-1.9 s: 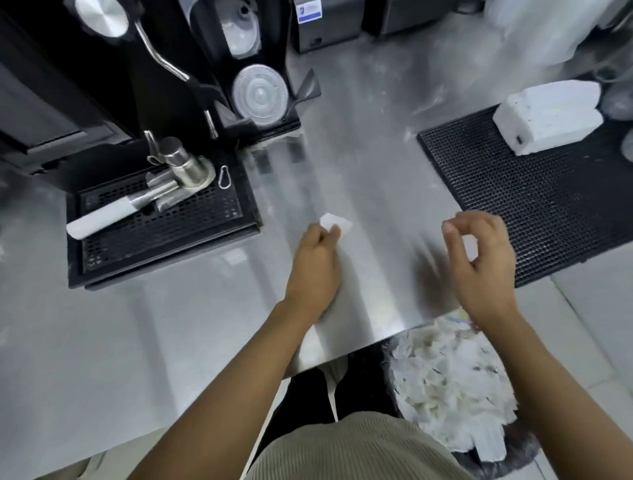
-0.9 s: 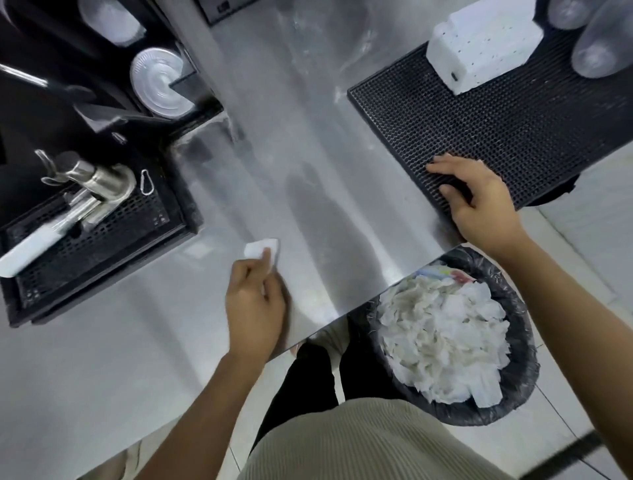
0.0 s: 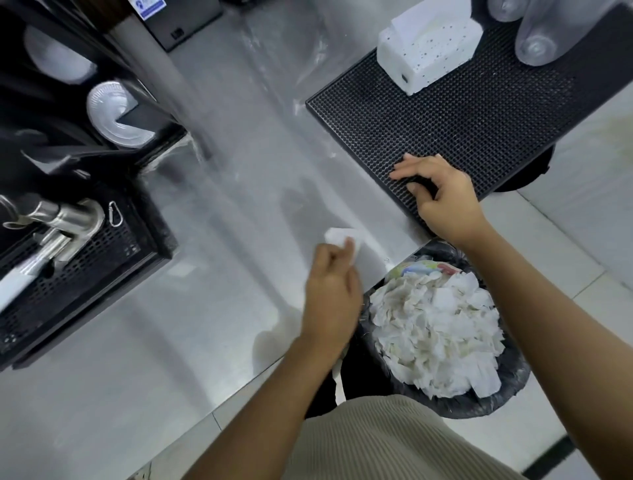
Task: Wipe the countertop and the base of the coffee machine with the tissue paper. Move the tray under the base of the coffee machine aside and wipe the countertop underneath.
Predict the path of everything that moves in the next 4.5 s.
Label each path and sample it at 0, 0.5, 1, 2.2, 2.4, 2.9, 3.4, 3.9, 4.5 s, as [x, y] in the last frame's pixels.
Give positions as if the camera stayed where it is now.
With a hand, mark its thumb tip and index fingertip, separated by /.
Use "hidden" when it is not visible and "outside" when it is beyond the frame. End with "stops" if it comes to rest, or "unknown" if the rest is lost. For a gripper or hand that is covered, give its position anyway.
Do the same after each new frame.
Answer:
white tissue paper: [342, 239] [334, 232] [309, 306] [394, 252] [373, 222] [391, 240] [228, 261] [152, 226] [162, 200]
left hand: [343, 266]/[349, 238] [331, 257]/[338, 234] [313, 331]/[318, 304] [392, 268]/[403, 246] [371, 244]/[379, 224] [382, 259]/[396, 241] [230, 264]/[231, 248] [142, 237]/[149, 226] [141, 198]/[161, 194]
right hand: [416, 188]/[393, 177] [417, 188]/[395, 177] [419, 187]/[398, 178] [418, 186]/[400, 177] [418, 186]/[400, 176] [417, 187]/[400, 179] [402, 182]/[393, 170] [234, 282]/[219, 277] [229, 282]/[221, 270]

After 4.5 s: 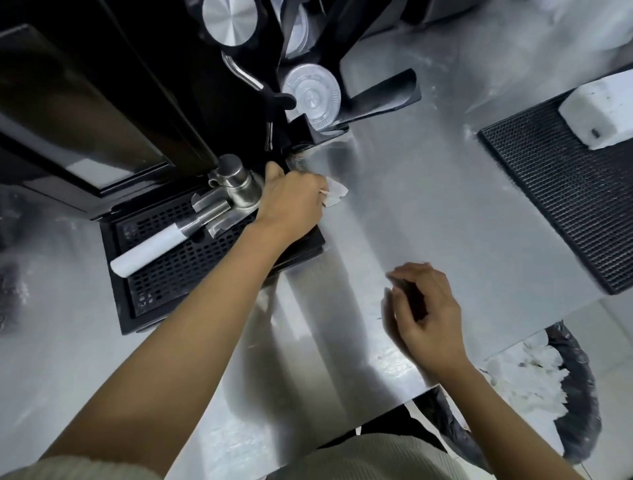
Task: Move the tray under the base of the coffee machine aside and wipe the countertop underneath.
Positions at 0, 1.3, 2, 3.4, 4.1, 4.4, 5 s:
white tissue paper: [333, 191] [115, 287] [36, 397] [213, 291] [210, 237] [337, 208] [312, 166]
black drip tray with portafilter: [203, 247] [207, 241] [128, 305] [74, 358] stops
left hand: [317, 184]/[331, 184] [107, 305]/[115, 301] [33, 421]/[48, 420] [220, 308]/[211, 289] [217, 250]/[209, 235] [334, 225]/[340, 209] [300, 174]/[306, 164]
right hand: [396, 291]/[393, 277] [299, 228]/[293, 205] [208, 248]/[198, 225] [304, 255]/[296, 252] [396, 227]/[392, 221] [401, 217]/[398, 212] [405, 178]/[404, 165]

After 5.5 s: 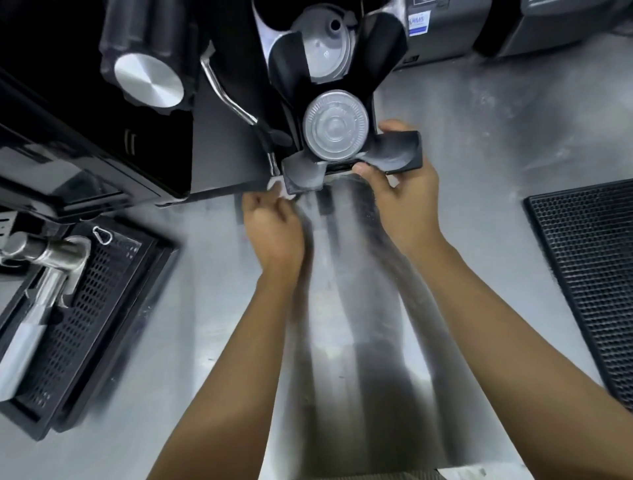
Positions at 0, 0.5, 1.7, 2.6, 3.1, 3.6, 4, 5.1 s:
white tissue paper: [278, 186] [294, 191] [323, 179] [375, 231] [362, 261] [346, 291] [282, 291] [139, 240]
black drip tray with portafilter: [71, 322] [71, 322] [71, 322] [71, 322] [71, 322] [71, 322] [71, 322] [52, 321]
left hand: [275, 201]/[279, 195] [336, 200]/[301, 184] [316, 195]/[323, 177] [357, 244]/[373, 230] [341, 275]/[358, 257] [328, 306]/[342, 288] [271, 320]/[284, 293] [7, 414]/outside
right hand: [359, 165]/[380, 129] [366, 148]/[386, 115] [366, 155]/[386, 124] [366, 171]/[381, 134] [414, 225]/[434, 190] [420, 301]/[428, 274] [385, 326]/[388, 301] [102, 236]/[133, 235]

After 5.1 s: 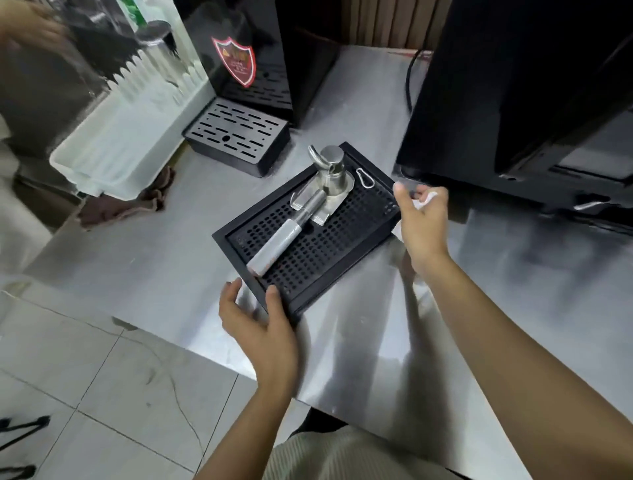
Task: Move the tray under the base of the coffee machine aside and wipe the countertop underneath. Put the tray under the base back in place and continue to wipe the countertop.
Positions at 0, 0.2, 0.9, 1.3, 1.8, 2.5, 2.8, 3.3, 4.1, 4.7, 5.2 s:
white tissue paper: [423, 202] [418, 201] [499, 286] [527, 335] [532, 325] [423, 328] [423, 339] [395, 317] [395, 273] [524, 325] [528, 339]
black drip tray with portafilter: [309, 230] [312, 228] [373, 259] [456, 250] [472, 235] stops
left hand: [270, 290]/[243, 279] [274, 284]/[256, 282] [298, 299]/[293, 296] [368, 253]/[367, 249] [385, 223]/[384, 215] [423, 311]/[420, 298] [411, 313]/[412, 297] [393, 313]/[381, 310] [381, 289]/[389, 274] [497, 333]/[515, 328] [539, 356]/[522, 364]
right hand: [398, 183]/[412, 194] [393, 193]/[409, 193] [478, 269]/[484, 287] [555, 299]/[575, 321] [570, 286]/[582, 307] [423, 304]/[419, 284] [410, 340]/[421, 282] [392, 326]/[403, 319] [556, 339]/[580, 327] [606, 411]/[622, 395] outside

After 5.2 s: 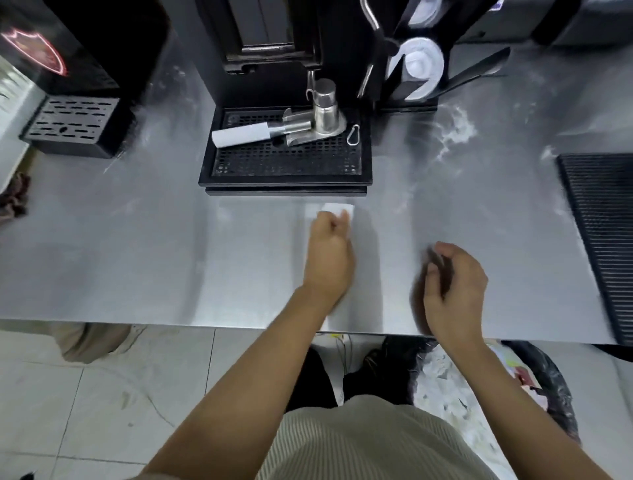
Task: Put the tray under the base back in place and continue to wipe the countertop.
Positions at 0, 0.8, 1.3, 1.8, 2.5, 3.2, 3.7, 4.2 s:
white tissue paper: [338, 211] [354, 242] [377, 268] [381, 285] [389, 205] [427, 169] [471, 208] [535, 310]
left hand: [348, 221]/[342, 233] [343, 259]/[354, 243] [376, 291]/[388, 270] [385, 308]/[395, 283] [387, 230]/[397, 210] [420, 188]/[427, 177] [459, 220]/[470, 214] [510, 316]/[535, 310]
right hand: [438, 268]/[438, 250] [441, 262]/[420, 258] [454, 236]/[458, 255] [568, 242]/[535, 269] [522, 273]/[512, 275] [579, 322]/[586, 315] [625, 356]/[630, 347] [613, 322]/[618, 310]

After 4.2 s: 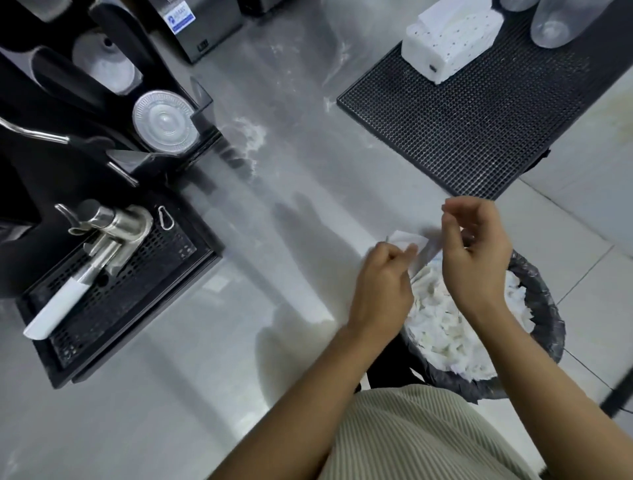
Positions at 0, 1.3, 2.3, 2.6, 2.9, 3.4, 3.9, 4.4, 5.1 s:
white tissue paper: [408, 243] [407, 217] [361, 200] [218, 166] [257, 208] [255, 223] [233, 261] [365, 236] [334, 215]
left hand: [396, 264]/[408, 242] [408, 229]/[415, 211] [360, 211]/[362, 191] [199, 180]/[206, 174] [250, 240]/[259, 228] [257, 259]/[257, 232] [239, 280]/[236, 257] [363, 256]/[364, 235] [334, 231]/[337, 216]
right hand: [453, 216]/[448, 206] [509, 262]/[491, 200] [495, 227]/[474, 203] [370, 246]/[353, 227] [362, 244]/[348, 231] [358, 241]/[350, 232] [420, 211]/[418, 209] [488, 209]/[474, 220] [503, 222]/[496, 213]

